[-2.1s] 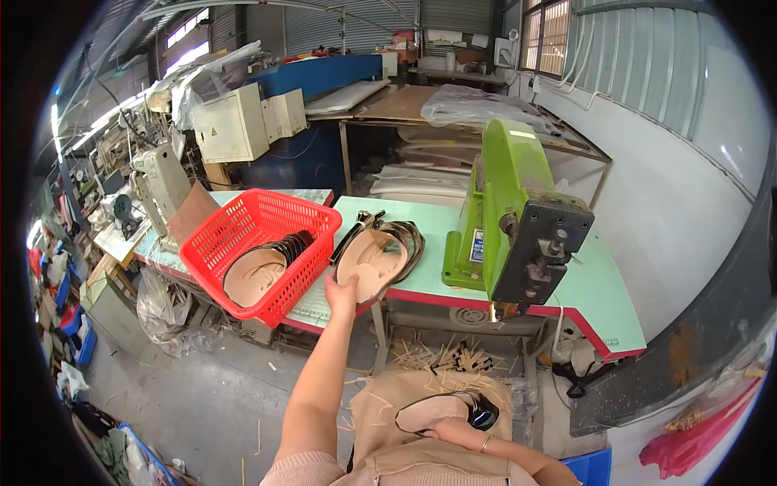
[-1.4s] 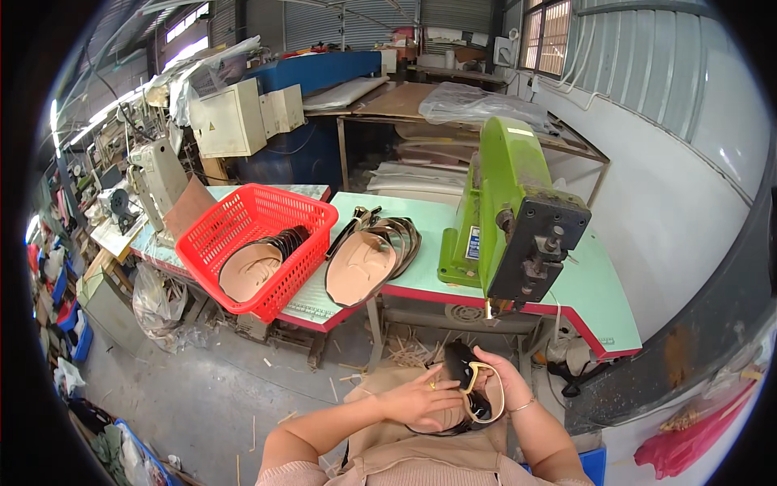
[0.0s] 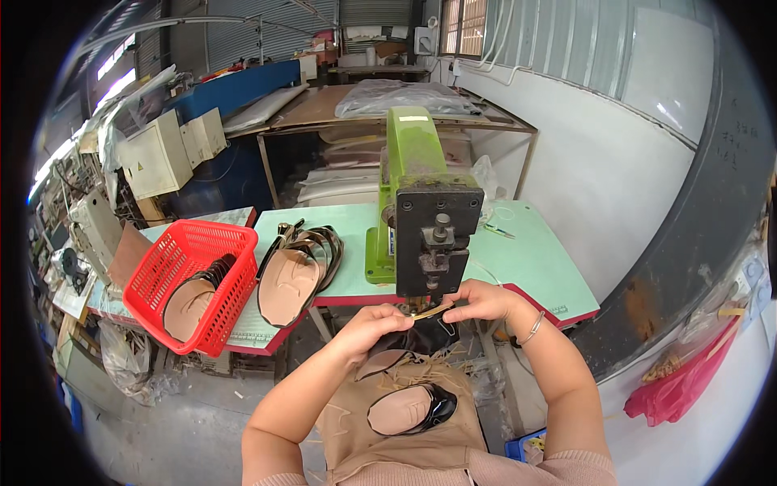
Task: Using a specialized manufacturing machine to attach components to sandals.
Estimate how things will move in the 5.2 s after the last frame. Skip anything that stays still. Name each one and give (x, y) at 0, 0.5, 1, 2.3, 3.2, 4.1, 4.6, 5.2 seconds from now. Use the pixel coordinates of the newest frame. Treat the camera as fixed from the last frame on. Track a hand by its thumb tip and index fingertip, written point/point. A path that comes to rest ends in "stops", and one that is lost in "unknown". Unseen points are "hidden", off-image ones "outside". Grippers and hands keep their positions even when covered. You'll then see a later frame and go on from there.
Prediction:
black shoe upper with tan lining: (407, 338) (398, 333) (403, 327) (408, 317) (419, 326) (427, 322) (429, 328) (450, 318)
left hand: (410, 323)/(406, 328) (389, 326)/(385, 321) (406, 331)/(396, 321) (384, 316)/(376, 309) (406, 327)/(396, 322) (413, 322)/(397, 323) (379, 308)/(375, 299) (422, 334)/(425, 321)
right hand: (444, 322)/(443, 316) (428, 324)/(419, 292) (427, 326)/(427, 306) (421, 329)/(409, 294) (416, 321)/(414, 292) (447, 319)/(452, 301) (417, 329)/(400, 294) (456, 308)/(450, 288)

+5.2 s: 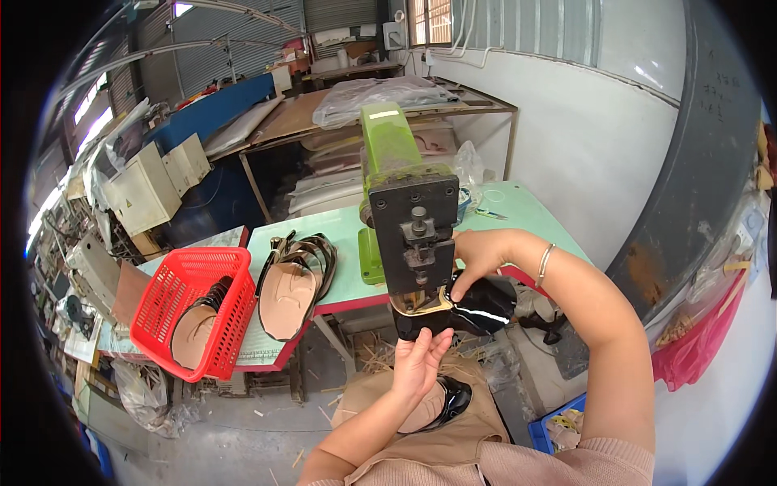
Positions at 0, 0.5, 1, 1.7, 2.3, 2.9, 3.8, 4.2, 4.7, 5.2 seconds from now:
black shoe upper with tan lining: (452, 310) (438, 311) (427, 320) (409, 328) (398, 331) (424, 337) (426, 334) (428, 334) (420, 335) (404, 327)
left hand: (426, 330)/(428, 316) (397, 327)/(399, 317) (415, 321)/(401, 297) (403, 309)/(405, 290) (394, 313)/(398, 292) (396, 333)/(392, 309) (401, 321)/(392, 324) (410, 326)/(396, 321) (402, 320)/(392, 317) (392, 300)/(388, 295)
right hand: (456, 299)/(448, 280) (441, 306)/(410, 283) (438, 304)/(418, 279) (430, 317)/(436, 312) (418, 328)/(429, 319) (415, 326)/(413, 283) (437, 312)/(439, 306) (430, 307)/(423, 290) (427, 308)/(428, 301) (415, 321)/(418, 309)

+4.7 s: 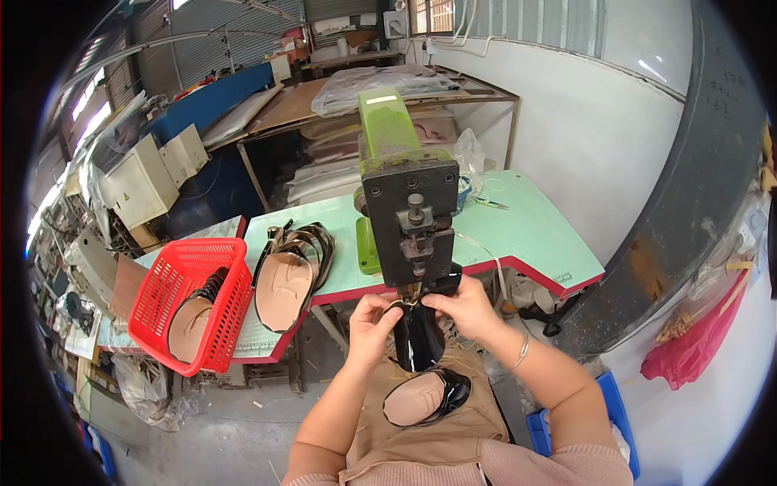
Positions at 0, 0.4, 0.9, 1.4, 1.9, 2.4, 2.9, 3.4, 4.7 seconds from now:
black shoe upper with tan lining: (419, 326) (404, 318) (386, 317) (386, 325) (381, 316) (382, 355) (337, 353) (285, 288) (279, 288)
black shoe upper with tan lining: (419, 399) (419, 399) (419, 399) (419, 399) (419, 399) (419, 399) (419, 399) (412, 405) (401, 347)
left hand: (400, 310)/(390, 308) (390, 291)/(386, 285) (365, 292)/(364, 289) (384, 299)/(382, 291) (368, 290)/(367, 285) (363, 351)/(375, 318) (314, 368)/(320, 357) (277, 302)/(260, 298) (412, 333)/(405, 332)
right hand: (426, 298)/(427, 291) (413, 312)/(416, 300) (388, 317)/(388, 304) (435, 312)/(431, 287) (423, 313)/(415, 293) (420, 354)/(440, 338) (413, 357)/(407, 358) (425, 423)/(432, 418) (444, 320)/(446, 308)

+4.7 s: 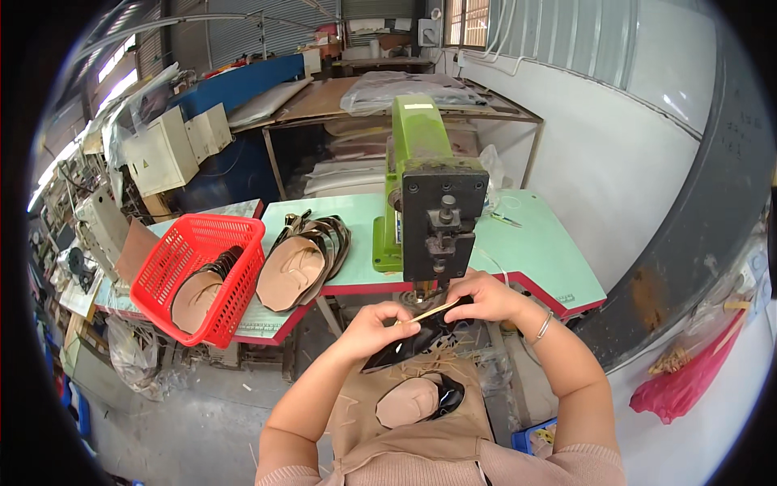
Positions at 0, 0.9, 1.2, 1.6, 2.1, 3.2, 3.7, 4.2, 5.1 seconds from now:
black shoe upper with tan lining: (410, 339) (394, 315) (415, 308) (416, 310) (424, 305) (433, 313) (453, 309) (446, 308) (444, 301)
left hand: (416, 332)/(410, 330) (389, 318)/(384, 310) (422, 324)/(405, 311) (405, 314)/(390, 309) (408, 310)/(399, 308) (408, 317)/(400, 313) (387, 301)/(385, 294) (420, 323)/(427, 310) (393, 317)/(399, 303)
right hand: (449, 324)/(452, 313) (425, 315)/(421, 276) (435, 315)/(430, 290) (439, 312)/(428, 282) (430, 316)/(421, 282) (429, 314)/(421, 283) (428, 315)/(407, 281) (448, 319)/(436, 287) (438, 321)/(410, 278)

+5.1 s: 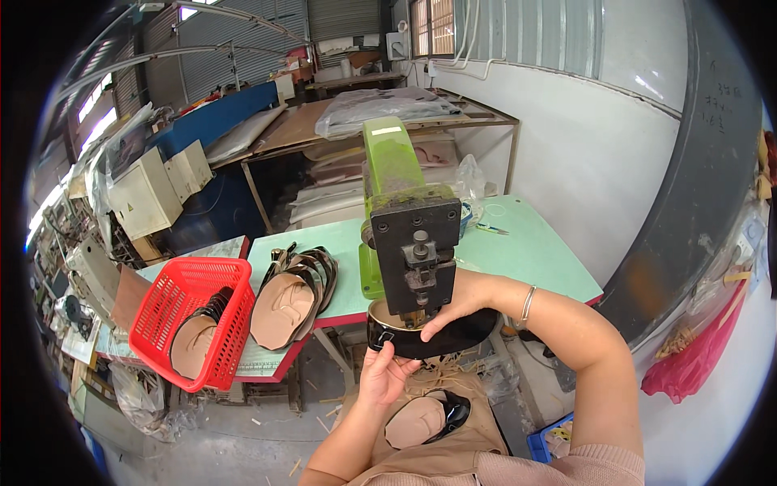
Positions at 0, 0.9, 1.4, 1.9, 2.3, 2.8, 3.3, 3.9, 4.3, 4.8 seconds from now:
black shoe upper with tan lining: (431, 330) (425, 330) (413, 338) (401, 339) (397, 348) (414, 348) (416, 350) (425, 353) (424, 349) (427, 345)
left hand: (387, 343)/(392, 327) (403, 344)/(395, 325) (405, 338)/(395, 315) (398, 321)/(398, 300) (383, 332)/(381, 317) (390, 345)/(387, 325) (391, 344)/(391, 326) (404, 338)/(388, 326) (408, 336)/(398, 338) (400, 341)/(396, 341)
right hand: (432, 343)/(399, 303) (437, 318)/(405, 295) (437, 322)/(424, 301) (426, 338)/(433, 329) (419, 341)/(429, 329) (425, 338)/(423, 308) (427, 338)/(431, 317) (415, 336)/(414, 299) (451, 322)/(441, 325) (429, 321)/(421, 307)

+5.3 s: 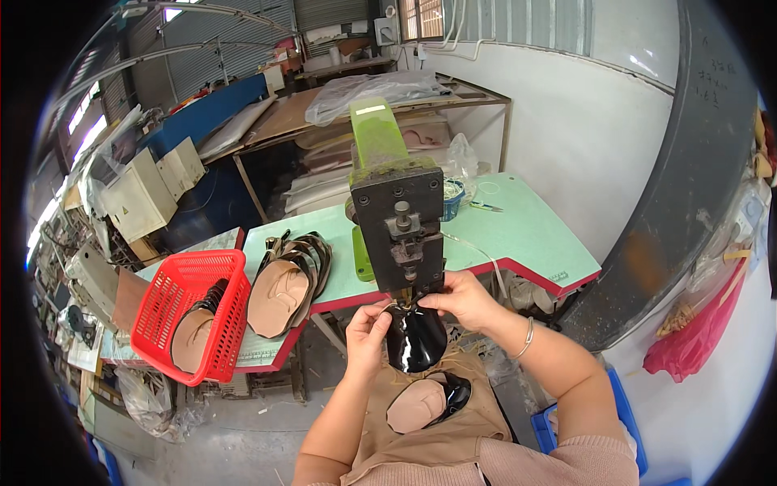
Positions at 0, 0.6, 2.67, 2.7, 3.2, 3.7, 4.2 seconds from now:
black shoe upper with tan lining: (415, 328) (400, 321) (326, 335) (315, 331) (276, 303) stops
black shoe upper with tan lining: (421, 405) (421, 405) (429, 405) (428, 404) (417, 402) (421, 384) (414, 335)
left hand: (388, 315)/(387, 313) (382, 292)/(382, 292) (302, 346)/(300, 336) (292, 342)/(290, 333) (320, 336)/(311, 323) (439, 400)/(428, 396) (410, 339)/(403, 331)
right hand: (420, 302)/(416, 296) (415, 312)/(421, 301) (447, 424)/(441, 415) (448, 425)/(443, 417) (433, 402)/(430, 400) (434, 357)/(426, 342) (441, 322)/(441, 308)

